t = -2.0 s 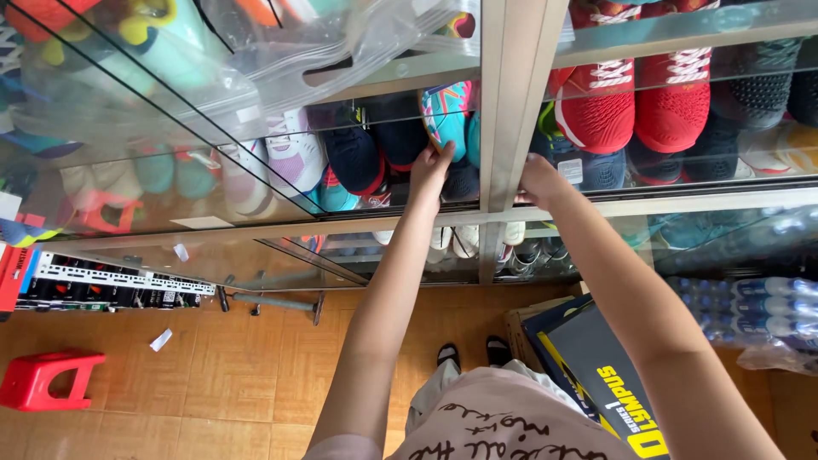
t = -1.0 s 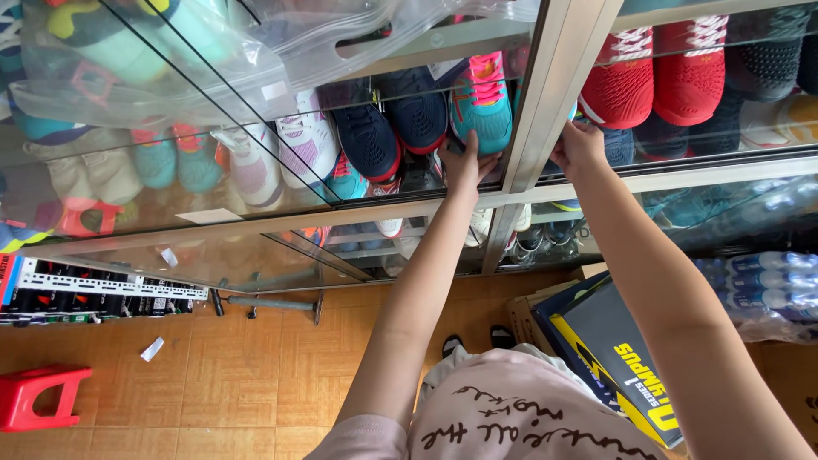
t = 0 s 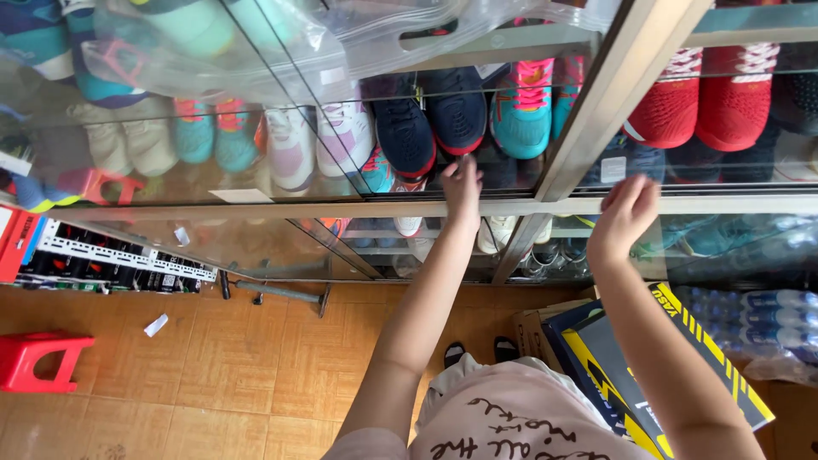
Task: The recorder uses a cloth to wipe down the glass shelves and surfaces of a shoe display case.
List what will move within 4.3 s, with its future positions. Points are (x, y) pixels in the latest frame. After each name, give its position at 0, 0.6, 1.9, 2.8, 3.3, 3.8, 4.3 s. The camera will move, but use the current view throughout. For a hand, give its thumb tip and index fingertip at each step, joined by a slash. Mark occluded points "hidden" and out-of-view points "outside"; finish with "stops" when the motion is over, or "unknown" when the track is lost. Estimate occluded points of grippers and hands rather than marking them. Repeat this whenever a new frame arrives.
navy sneaker with red sole: (403, 125) (420, 120) (440, 107) (451, 98) (446, 98) (440, 93) (428, 73)
navy sneaker with red sole: (456, 109) (477, 102) (500, 99) (511, 91) (508, 88) (501, 81) (504, 61)
left hand: (471, 156)/(460, 157) (433, 150)/(408, 144) (428, 134)/(407, 127) (443, 131)/(419, 121) (447, 129)/(423, 114) (446, 121)/(417, 105) (469, 147)/(460, 135)
right hand: (631, 173)/(616, 185) (488, 118)/(486, 132) (497, 130)/(492, 138) (505, 126)/(502, 133) (512, 123)/(506, 131) (510, 117)/(505, 121) (528, 105)/(522, 112)

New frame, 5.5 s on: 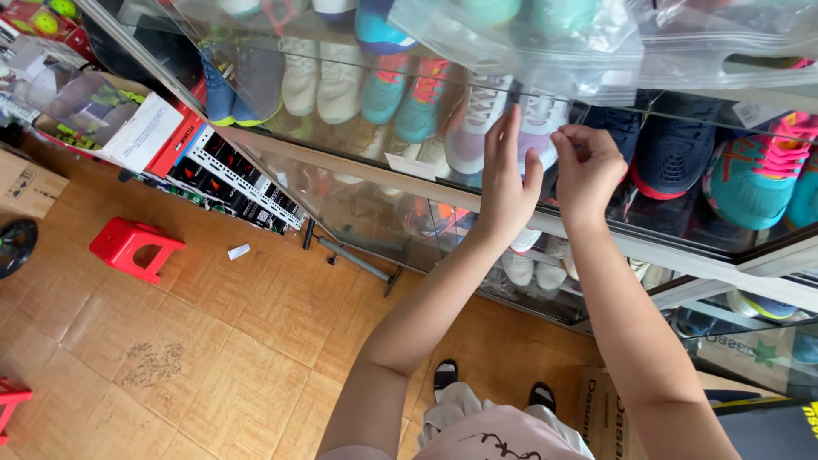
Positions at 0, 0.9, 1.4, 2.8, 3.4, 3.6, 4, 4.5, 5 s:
sliding glass door panel: (371, 83) (360, 90) (395, 100) (571, 148) (580, 100) (580, 100) (580, 100) (580, 100) hidden
sliding glass door panel: (345, 79) (345, 79) (345, 79) (345, 79) (345, 79) (345, 79) (345, 79) (331, 78) (355, 110)
left hand: (533, 152)/(517, 106) (524, 146)/(504, 110) (580, 165)/(570, 125) (721, 255)/(748, 202) (388, 216)/(370, 185) (304, 209)/(274, 180) (291, 173)/(261, 143) (259, 124)/(230, 85) (269, 164)/(276, 158)
right hand: (557, 132)/(566, 131) (528, 138)/(538, 135) (589, 153)/(597, 153) (746, 274)/(777, 260) (489, 207)/(500, 170) (388, 181)/(389, 146) (333, 161)/(331, 129) (277, 145)/(265, 114) (241, 131)/(245, 118)

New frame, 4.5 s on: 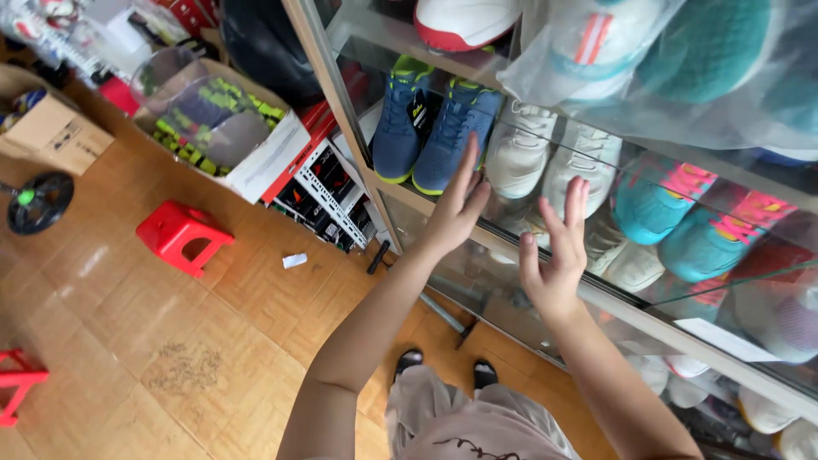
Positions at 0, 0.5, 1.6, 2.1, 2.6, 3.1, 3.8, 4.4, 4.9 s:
sliding glass door panel: (594, 147) (587, 176) (737, 283) (547, 176) stops
blue sneaker with lime trim: (400, 125) (400, 125) (400, 125) (388, 119) (396, 110) (407, 101) (412, 99) (411, 98) (430, 108)
blue sneaker with lime trim: (454, 134) (454, 134) (454, 134) (445, 140) (448, 128) (448, 126) (442, 116) (442, 108) (472, 113)
white sneaker: (583, 166) (583, 166) (583, 166) (583, 166) (583, 166) (583, 166) (583, 166) (583, 166) (560, 182)
left hand: (487, 185)/(470, 134) (469, 226)/(477, 220) (556, 311)/(573, 285) (405, 197)/(404, 157) (407, 176)/(406, 140) (409, 153)/(412, 119) (417, 147)/(417, 112) (404, 142)/(408, 113) (532, 213)/(511, 149)
right hand: (537, 229)/(548, 195) (468, 191)/(478, 177) (557, 264)/(563, 238) (424, 211)/(434, 170) (414, 188)/(423, 157) (423, 184)/(438, 155) (421, 168)/(435, 136) (429, 155)/(442, 122) (547, 222)/(596, 218)

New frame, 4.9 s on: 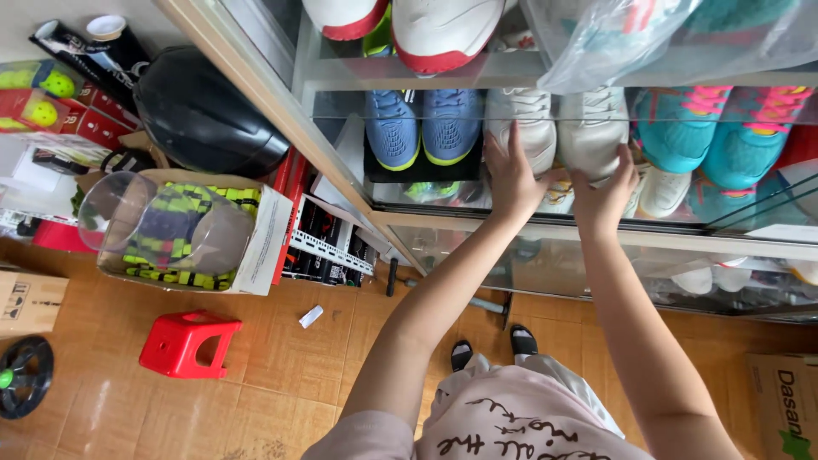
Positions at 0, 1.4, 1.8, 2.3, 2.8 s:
white sneaker: (521, 128) (550, 117) (586, 104) stops
white sneaker: (593, 130) (664, 115) stops
turquoise sneaker with pink laces: (677, 128) (723, 117) outside outside hidden
left hand: (562, 171)/(512, 120) (552, 162)/(528, 110) (554, 157)/(542, 119) (500, 38)/outside (447, 286)/(438, 267)
right hand: (575, 171)/(625, 143) (677, 143)/(657, 150) (682, 149)/(673, 147) (623, 63)/outside (465, 262)/(457, 226)

